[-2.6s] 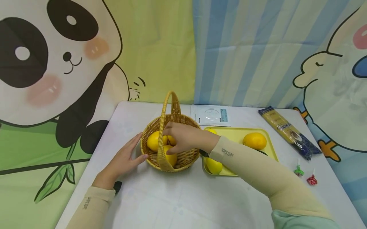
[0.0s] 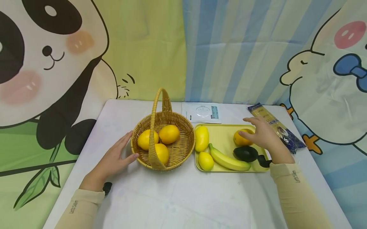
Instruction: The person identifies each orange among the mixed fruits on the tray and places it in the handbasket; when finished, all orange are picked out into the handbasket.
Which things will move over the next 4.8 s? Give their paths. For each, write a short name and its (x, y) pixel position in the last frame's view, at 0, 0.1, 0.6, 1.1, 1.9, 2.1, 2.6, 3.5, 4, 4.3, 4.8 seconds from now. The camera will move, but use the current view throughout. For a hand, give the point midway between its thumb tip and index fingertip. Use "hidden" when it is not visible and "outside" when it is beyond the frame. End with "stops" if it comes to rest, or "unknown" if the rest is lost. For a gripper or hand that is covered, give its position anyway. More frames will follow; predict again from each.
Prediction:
orange: (243, 137) (243, 137) (243, 137) (243, 138) (243, 136) (244, 134) (239, 129) (208, 119) (184, 119) (173, 122) (161, 129)
right hand: (240, 127) (241, 128) (242, 132) (240, 134) (241, 133) (241, 131) (235, 127) (203, 118) (179, 119) (167, 121) (156, 128)

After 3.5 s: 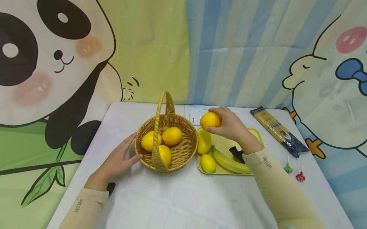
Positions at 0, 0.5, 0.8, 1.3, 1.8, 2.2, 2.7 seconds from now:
orange: (210, 121) (187, 121) (176, 124) (164, 130) (160, 135) stops
right hand: (206, 120) (182, 120) (171, 123) (159, 130) (157, 134) stops

